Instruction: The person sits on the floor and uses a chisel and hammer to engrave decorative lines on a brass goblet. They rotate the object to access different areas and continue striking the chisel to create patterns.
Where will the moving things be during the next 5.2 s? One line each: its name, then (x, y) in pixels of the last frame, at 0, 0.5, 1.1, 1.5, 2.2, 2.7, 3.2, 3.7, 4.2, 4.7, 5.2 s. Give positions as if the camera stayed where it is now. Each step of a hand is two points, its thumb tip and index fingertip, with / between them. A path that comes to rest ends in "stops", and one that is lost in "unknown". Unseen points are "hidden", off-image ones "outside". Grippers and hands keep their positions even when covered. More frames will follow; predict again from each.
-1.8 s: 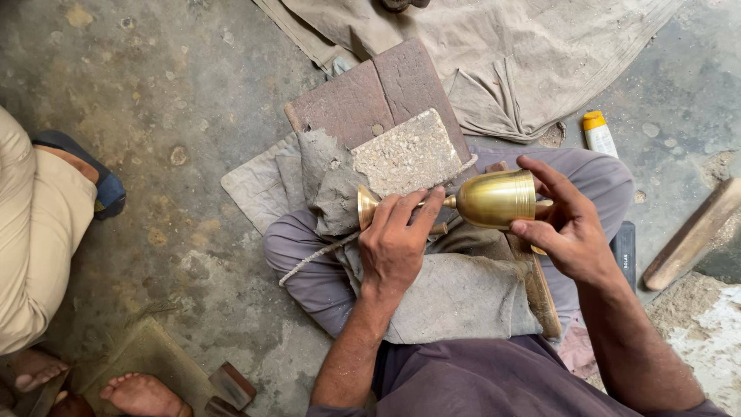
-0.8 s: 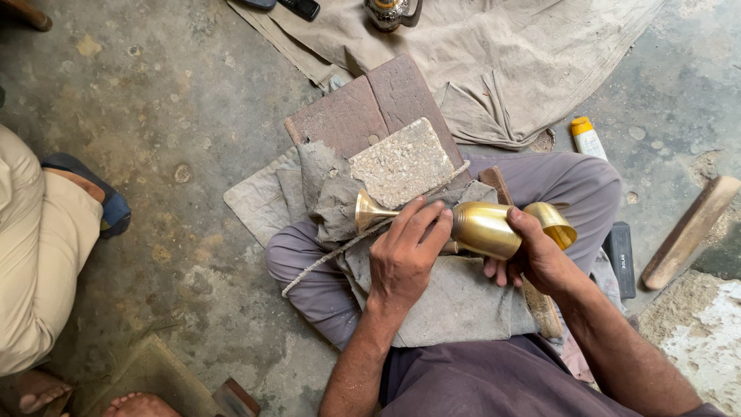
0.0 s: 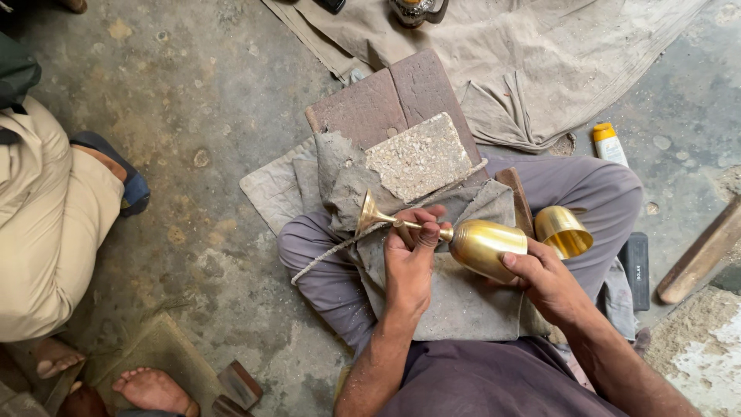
brass goblet with long stem: (461, 240) (457, 263) (456, 270) (453, 269) (455, 257) (475, 280) (489, 285) (498, 331) (492, 381) (463, 295) (440, 282)
wooden-handled chisel: (406, 236) (394, 247) (394, 249) (390, 249) (387, 249) (401, 263) (396, 284) (348, 294) (364, 346) (388, 338) (360, 277)
left hand: (431, 228)/(431, 222) (430, 242)/(431, 234) (423, 245)/(423, 235) (419, 244)/(420, 234) (420, 242)/(421, 235) (436, 261)/(435, 250) (412, 275)/(431, 250) (370, 275)/(402, 285) (390, 338)/(393, 320) (409, 313)/(393, 299) (387, 254)/(375, 239)
right hand: (509, 255)/(488, 242) (518, 249)/(471, 277) (483, 363)/(529, 260) (540, 318)/(519, 250) (520, 289)/(476, 274) (536, 267)/(495, 242) (492, 326)/(535, 276) (529, 345)/(517, 375) (545, 310)/(486, 313) (464, 306)/(472, 261) (442, 315)/(436, 257)

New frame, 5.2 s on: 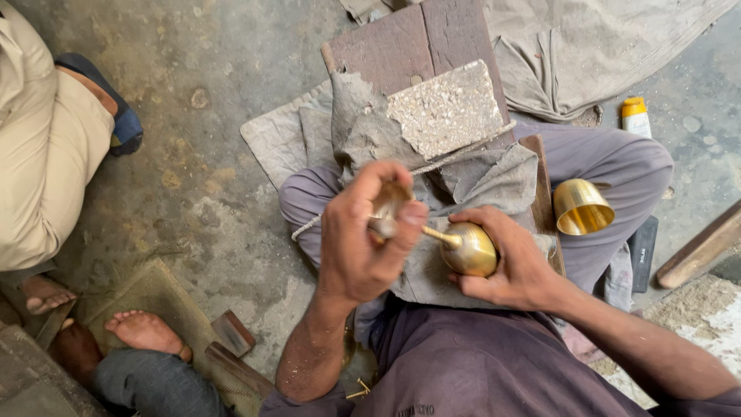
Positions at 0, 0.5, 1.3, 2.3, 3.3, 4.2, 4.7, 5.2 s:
brass goblet with long stem: (461, 244) (418, 188) (419, 189) (417, 206) (414, 209) (436, 246) (443, 250) (442, 253)
wooden-handled chisel: (380, 231) (370, 212) (496, 188) (474, 209) (468, 206) (636, 325) (508, 255) (505, 252)
left hand: (413, 208)/(397, 192) (384, 212)/(378, 203) (451, 233)/(395, 191) (449, 250)/(395, 202) (450, 255)/(398, 200) (410, 280)/(424, 230) (419, 286)/(415, 232) (429, 297)/(414, 240)
right hand: (456, 280)/(454, 219) (411, 240)/(440, 170) (470, 201)/(463, 188) (447, 218)/(451, 204) (438, 211)/(443, 204) (599, 314)/(601, 297) (473, 257)/(476, 248) (473, 255)/(475, 251)

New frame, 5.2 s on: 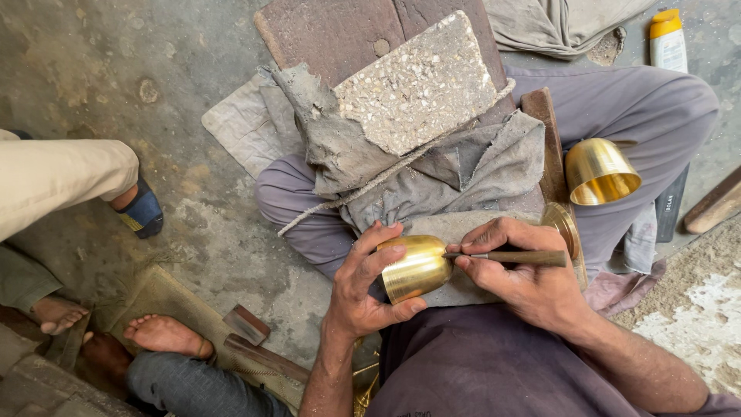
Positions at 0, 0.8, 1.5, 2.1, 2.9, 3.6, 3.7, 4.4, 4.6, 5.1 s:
wooden-handled chisel: (507, 257) (511, 263) (512, 268) (513, 251) (494, 268) (492, 274) (492, 275) (498, 282) (497, 285) (498, 291)
left hand: (425, 310)/(401, 250) (428, 305)/(403, 246) (426, 294)/(400, 235) (446, 298)/(408, 250) (391, 290)/(398, 260) (386, 280)/(397, 260) (386, 280)/(397, 260) (382, 272)/(395, 253) (380, 268)/(395, 250) (375, 254)/(394, 244)
right hand: (470, 264)/(471, 258) (474, 268)/(475, 261) (469, 269)/(475, 261) (472, 261)/(478, 253) (453, 275)/(458, 269) (454, 279)/(458, 270) (454, 279)/(458, 270) (459, 284)/(461, 276) stops

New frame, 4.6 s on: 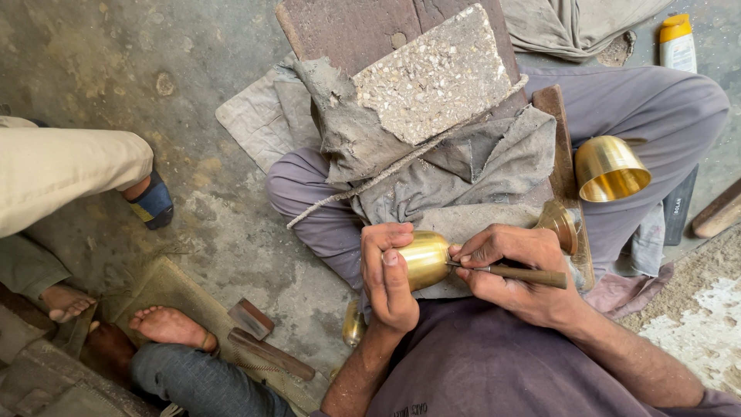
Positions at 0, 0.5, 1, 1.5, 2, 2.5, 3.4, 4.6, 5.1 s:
wooden-handled chisel: (508, 272) (509, 278) (507, 283) (504, 262) (504, 262) (506, 271) (505, 285) (495, 236) (501, 253)
left hand: (392, 254)/(407, 238) (388, 240)/(407, 232) (385, 245)/(404, 228) (418, 299)/(402, 258) (412, 285)/(399, 247) (408, 274)/(397, 241) (393, 262)/(395, 225) (429, 296)/(402, 251) (426, 289)/(402, 248)
right hand: (470, 272)/(472, 266) (470, 275)/(474, 268) (466, 280)/(471, 273) (469, 269)/(469, 259) (469, 267)/(469, 257) (466, 272)/(469, 266) (460, 276)/(465, 270) (454, 250)/(462, 252) (456, 258)/(470, 258)

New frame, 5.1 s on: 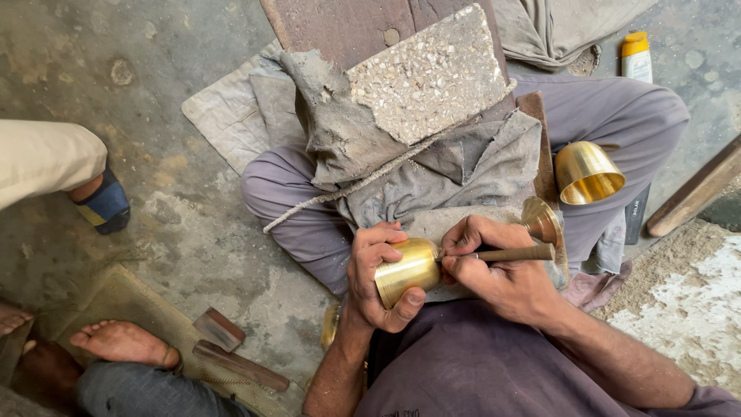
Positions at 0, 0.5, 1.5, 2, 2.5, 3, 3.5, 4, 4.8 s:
brass goblet with long stem: (426, 261) (427, 259) (430, 262) (429, 260) (428, 259) (428, 256) (426, 254) (427, 244) (426, 260)
wooden-handled chisel: (498, 255) (501, 268) (501, 268) (497, 260) (499, 271) (501, 281) (500, 286) (498, 255) (490, 252)
left hand: (422, 293)/(395, 251) (418, 284)/(394, 245) (408, 303)/(393, 250) (409, 283)/(394, 247) (407, 276)/(394, 246) (404, 267)/(391, 241) (403, 260)/(392, 234) (410, 271)/(379, 222) (410, 283)/(389, 243)
right hand: (453, 261)/(466, 261) (457, 268)/(472, 266) (462, 269)/(460, 249) (464, 265)/(464, 259) (464, 272)/(463, 265) (461, 280)/(468, 273) (459, 285)/(468, 275) (459, 256)/(463, 248) (459, 262)/(456, 253)

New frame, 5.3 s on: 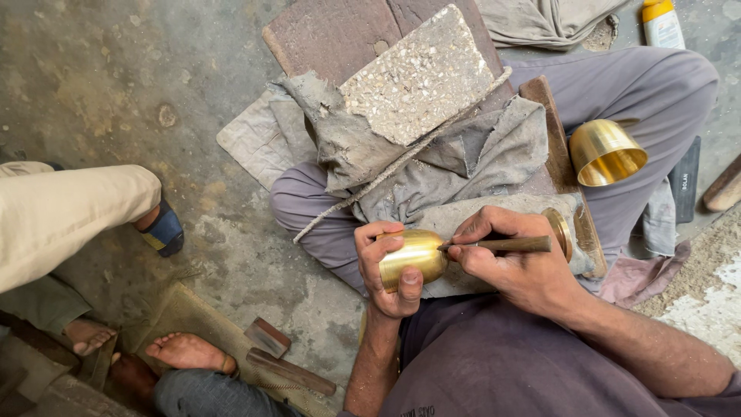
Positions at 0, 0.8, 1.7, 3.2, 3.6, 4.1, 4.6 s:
brass goblet with long stem: (434, 254) (433, 252) (434, 249) (431, 246) (431, 245) (417, 231) (470, 209)
wooden-handled chisel: (497, 246) (501, 259) (501, 252) (498, 251) (502, 261) (584, 312) (507, 198)
left hand: (416, 269)/(397, 238) (417, 260)/(399, 237) (400, 283)/(388, 227) (421, 270)/(395, 236) (414, 266)/(394, 233) (362, 269)/(368, 229) (411, 281)/(393, 246)
right hand: (466, 253)/(462, 249) (467, 263)/(466, 255) (464, 259)/(465, 250) (466, 259)/(472, 250) (466, 269)/(470, 259) (525, 293)/(511, 264) (466, 191)/(456, 176)

